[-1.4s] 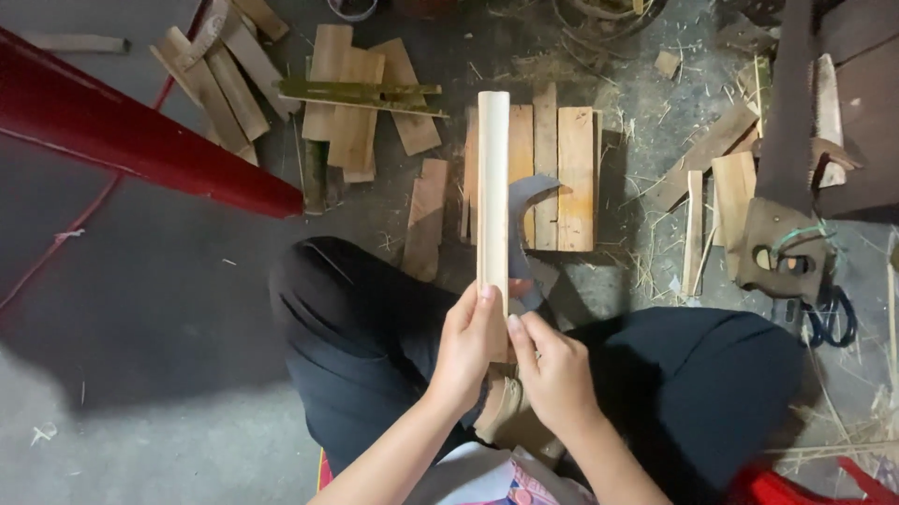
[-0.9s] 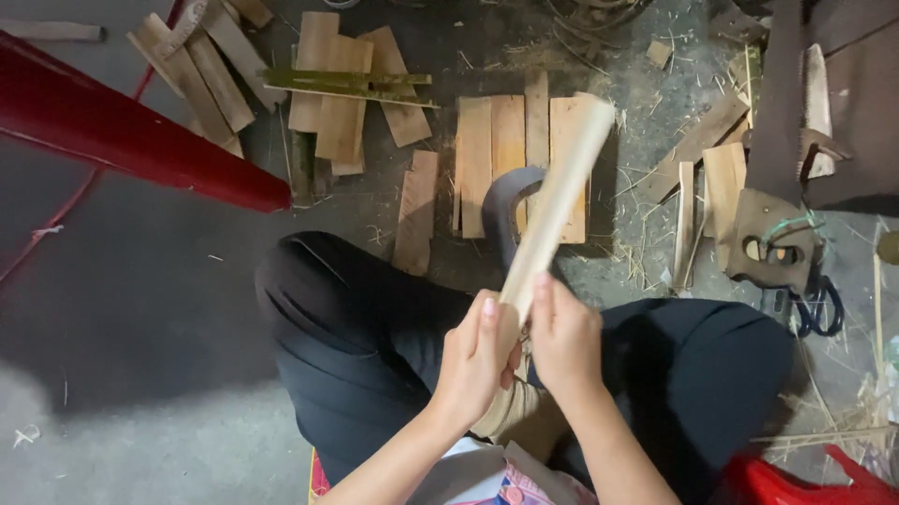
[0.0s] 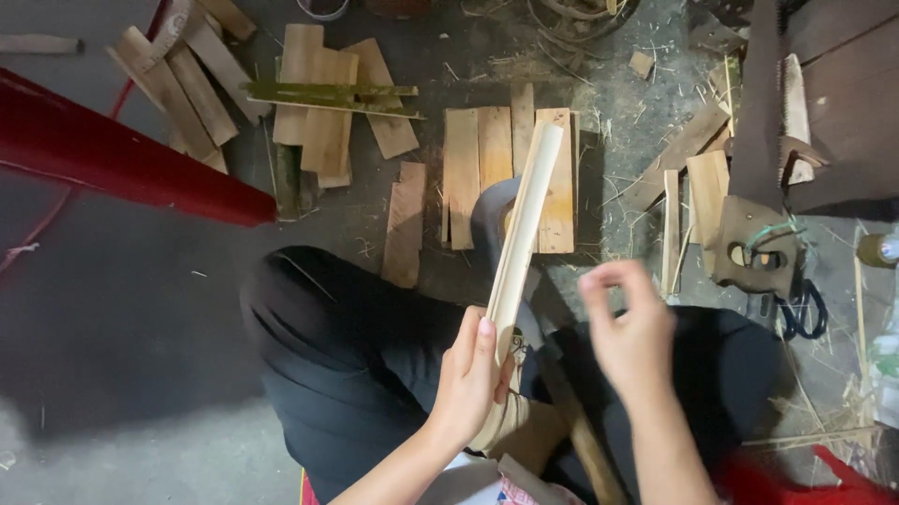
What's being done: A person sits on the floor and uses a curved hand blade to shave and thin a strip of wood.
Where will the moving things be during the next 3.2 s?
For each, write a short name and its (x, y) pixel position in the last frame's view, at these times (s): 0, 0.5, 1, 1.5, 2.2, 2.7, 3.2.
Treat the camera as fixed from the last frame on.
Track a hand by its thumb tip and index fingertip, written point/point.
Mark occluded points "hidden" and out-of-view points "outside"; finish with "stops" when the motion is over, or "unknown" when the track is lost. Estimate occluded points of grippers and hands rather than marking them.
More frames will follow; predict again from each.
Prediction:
pale bamboo strip: (523, 245) (520, 247) (545, 254) (556, 248) (530, 255) (523, 266) (479, 243)
left hand: (489, 320)/(501, 347) (493, 324)/(502, 347) (508, 334)/(508, 357) (517, 329)/(519, 349) (497, 332)/(500, 354) (485, 333)/(490, 356) (451, 306)/(473, 325)
right hand: (583, 280)/(592, 283) (561, 283)/(569, 290) (541, 275)/(548, 293) (580, 265)/(579, 279) (612, 255)/(582, 283) (568, 261)/(569, 277) (509, 333)/(536, 301)

